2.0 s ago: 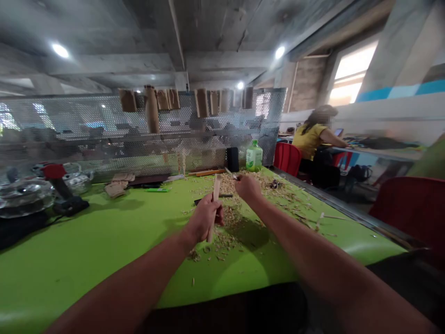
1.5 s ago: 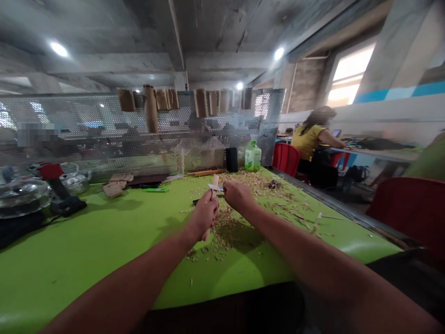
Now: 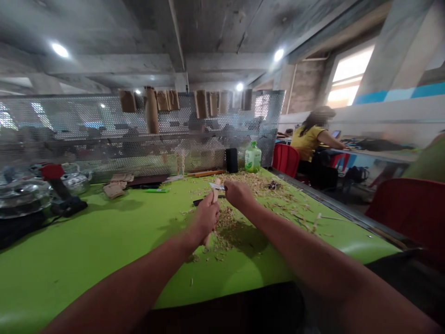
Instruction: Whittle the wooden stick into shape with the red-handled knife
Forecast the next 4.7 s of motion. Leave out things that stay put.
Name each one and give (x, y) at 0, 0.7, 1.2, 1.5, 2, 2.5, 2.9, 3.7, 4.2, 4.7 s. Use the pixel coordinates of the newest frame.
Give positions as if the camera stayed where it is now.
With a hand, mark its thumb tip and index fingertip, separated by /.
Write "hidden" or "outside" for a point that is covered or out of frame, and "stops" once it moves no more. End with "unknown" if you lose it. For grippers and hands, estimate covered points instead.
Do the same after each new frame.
pale wooden stick: (211, 212) (219, 211) (212, 208) (213, 212) (212, 211) (232, 214) (213, 210) (213, 213) (218, 209) (213, 200)
red-handled knife: (224, 187) (257, 175) (225, 188) (229, 184) (230, 182) (237, 178) (241, 175) (227, 185) (254, 176) (243, 177)
left hand: (222, 204)/(224, 199) (231, 211)/(229, 198) (221, 203)/(221, 200) (226, 207)/(228, 201) (221, 204)/(224, 197) (240, 216)/(240, 204) (220, 203)/(223, 197) (223, 203)/(225, 196) (230, 207)/(232, 201) (221, 195)/(222, 197)
right hand: (226, 188)/(226, 190) (257, 178)/(257, 179) (227, 188)/(225, 190) (236, 183)/(234, 185) (231, 184)/(229, 183) (242, 184)/(241, 185) (241, 180)/(239, 178) (229, 185)/(228, 187) (256, 176)/(256, 178) (232, 178)/(229, 179)

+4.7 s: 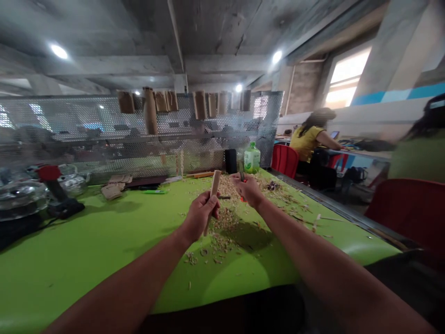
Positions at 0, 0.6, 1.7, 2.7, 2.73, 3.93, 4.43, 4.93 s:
pale wooden stick: (211, 201) (216, 194) (203, 211) (208, 217) (209, 217) (225, 221) (208, 213) (209, 212)
red-handled knife: (242, 178) (239, 184) (231, 184) (227, 186) (227, 186) (236, 181) (240, 181) hidden
left hand: (220, 196)/(220, 198) (219, 199)/(222, 198) (213, 197)/(211, 198) (220, 202)/(219, 203) (221, 203)/(220, 202) (232, 210)/(233, 207) (212, 192)/(221, 190) (218, 195)/(214, 196)
right hand: (231, 179)/(228, 180) (225, 192)/(224, 193) (224, 184)/(222, 186) (228, 185)/(227, 187) (228, 185)/(226, 187) (237, 185)/(236, 187) (234, 182)/(234, 185) unknown

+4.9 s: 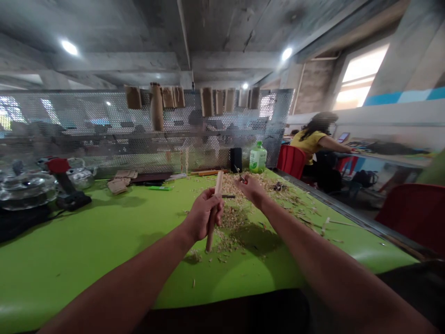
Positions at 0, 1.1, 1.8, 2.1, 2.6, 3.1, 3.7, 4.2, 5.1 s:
pale wooden stick: (214, 210) (212, 214) (236, 224) (213, 214) stops
red-handled knife: hidden (227, 189) (253, 180) (229, 189) (226, 189) (227, 188) (225, 190) (259, 178) (223, 192)
left hand: (223, 194)/(220, 194) (222, 202)/(221, 202) (241, 209)/(244, 208) (222, 199)/(220, 200) (227, 204)/(226, 203) (223, 199)/(219, 201) (225, 202)/(223, 203) unknown

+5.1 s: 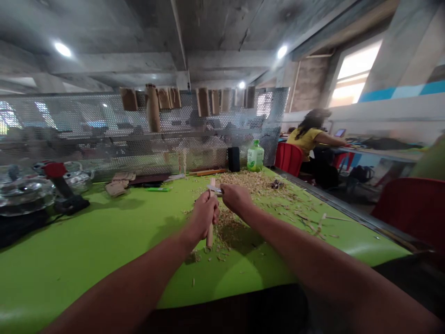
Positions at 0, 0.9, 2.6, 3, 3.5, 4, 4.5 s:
pale wooden stick: (211, 212) (213, 199) (208, 206) (209, 209) (215, 219) (211, 205) (214, 209)
red-handled knife: (221, 191) (238, 178) hidden (236, 184) (237, 181) (223, 190) (229, 186)
left hand: (220, 199)/(217, 202) (220, 193)/(223, 192) (217, 191)/(218, 183) (217, 190)/(221, 186) (229, 203)/(227, 206) (221, 202)/(220, 200) (225, 205)/(223, 204)
right hand: (224, 191)/(222, 193) (231, 180)/(227, 180) unknown

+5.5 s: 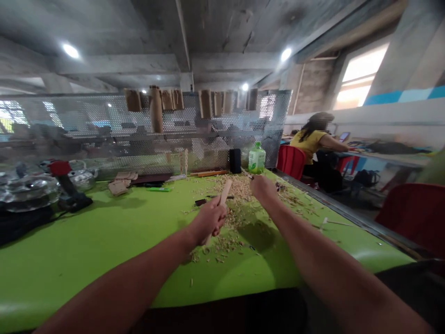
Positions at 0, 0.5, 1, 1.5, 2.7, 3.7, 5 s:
pale wooden stick: (218, 210) (214, 208) (214, 211) (217, 210) (228, 214) (211, 207) (216, 208)
red-handled knife: (251, 177) (226, 188) (229, 187) (249, 178) (257, 177) (222, 193) (236, 185)
left hand: (230, 210)/(232, 207) (224, 204)/(222, 206) (224, 205)/(224, 205) (228, 208)/(229, 207) (235, 211)/(237, 205) (221, 202)/(217, 203) (224, 205)/(223, 208)
right hand: (254, 178)/(253, 181) (229, 190)/(228, 192) (231, 186)/(230, 189) (254, 178)/(251, 180) (256, 182)/(255, 185) (224, 194)/(224, 197) (226, 177)/(226, 186)

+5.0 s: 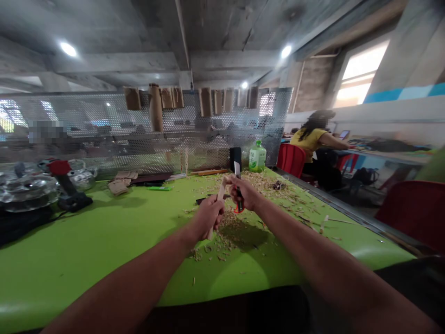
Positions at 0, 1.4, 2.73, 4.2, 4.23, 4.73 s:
pale wooden stick: (217, 207) (241, 214) (243, 212) (251, 215) (240, 207) (215, 203)
red-handled knife: (238, 184) hidden (262, 176) (268, 175) (265, 174) (225, 189)
left hand: (226, 203)/(224, 206) (238, 213)/(238, 203) (243, 216)/(244, 206) (244, 218)/(245, 209) (242, 216)/(242, 207) (225, 203)/(225, 199)

